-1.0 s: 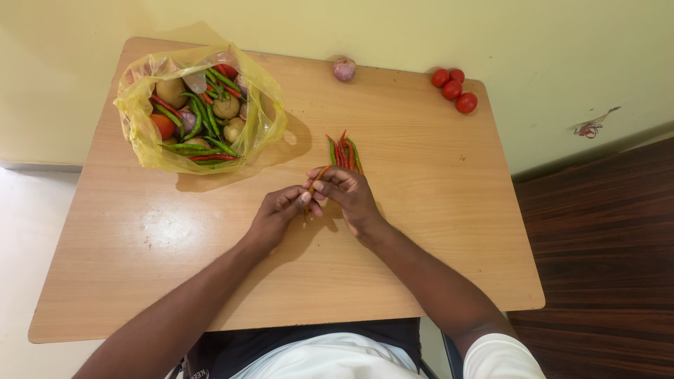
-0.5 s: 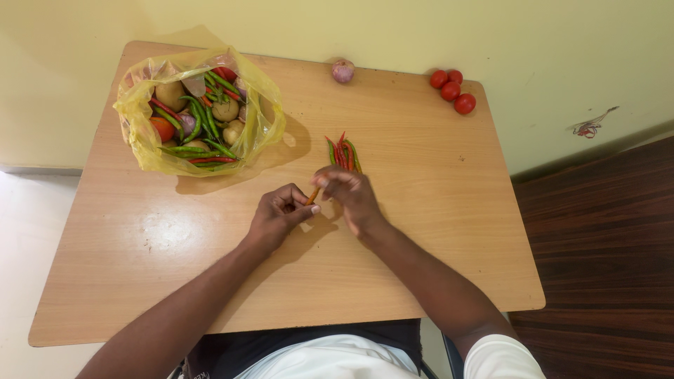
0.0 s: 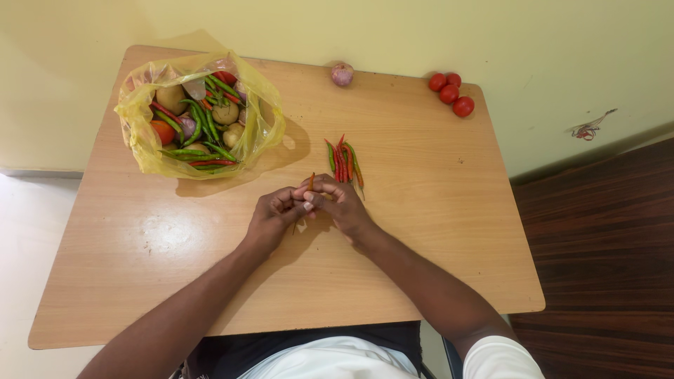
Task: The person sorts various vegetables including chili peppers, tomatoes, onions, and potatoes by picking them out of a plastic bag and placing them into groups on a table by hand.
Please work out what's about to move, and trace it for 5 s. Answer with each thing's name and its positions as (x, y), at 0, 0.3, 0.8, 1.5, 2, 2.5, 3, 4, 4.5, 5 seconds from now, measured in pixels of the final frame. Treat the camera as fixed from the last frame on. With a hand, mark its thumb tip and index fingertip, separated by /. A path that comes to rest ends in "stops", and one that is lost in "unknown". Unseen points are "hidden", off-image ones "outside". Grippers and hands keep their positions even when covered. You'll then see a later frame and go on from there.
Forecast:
thin orange chili pepper: (311, 189) (316, 185) (371, 133) (353, 167) stops
bunch of red and green chili peppers: hidden hidden hidden hidden hidden hidden hidden (215, 115) (248, 154) (275, 177)
left hand: (309, 204)/(313, 201) (308, 200)/(317, 195) (313, 205)/(315, 201) (314, 209)/(317, 209) (317, 209)/(316, 210) (310, 211)/(312, 207) (308, 213)/(312, 207) (309, 211)/(312, 208) (270, 177)/(287, 171) (285, 183)/(295, 182)
right hand: (311, 191)/(305, 192) (314, 187)/(305, 188) (364, 149)/(366, 135) (367, 155)/(366, 155) (363, 158)/(362, 157) (259, 147)/(256, 138) (216, 110)/(189, 95) (242, 125)/(235, 114) (281, 166)/(274, 154) (305, 212)/(300, 198)

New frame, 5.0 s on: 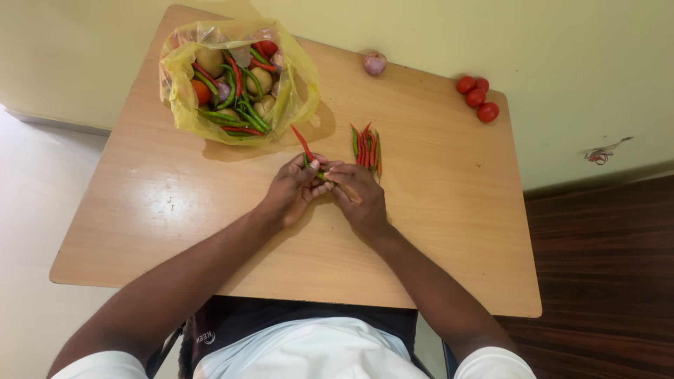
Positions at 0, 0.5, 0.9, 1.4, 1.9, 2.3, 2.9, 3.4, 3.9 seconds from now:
bunch of red and green chili peppers: (306, 151) (314, 159) (330, 174) (324, 174) (325, 176) (330, 177) (329, 170) stops
small green chili pepper: (323, 178) (348, 165) (346, 172) (341, 173) (340, 177) (346, 172) (345, 171) (343, 177) (346, 170)
left hand: (315, 159)/(323, 159) (319, 168)/(324, 168) (333, 179)/(332, 183) (335, 181)/(329, 183) (336, 184)/(327, 187) (333, 182)/(332, 187) (333, 179)/(336, 184) (335, 181)/(332, 187) (335, 182)/(336, 183)
right hand: (331, 189)/(329, 174) (346, 169)/(346, 159) (344, 175)/(341, 167) (351, 169)/(343, 168) (346, 176)/(339, 178) (342, 180)/(338, 178) (340, 179)/(341, 178) (350, 173)/(346, 168) (346, 175)/(343, 176)

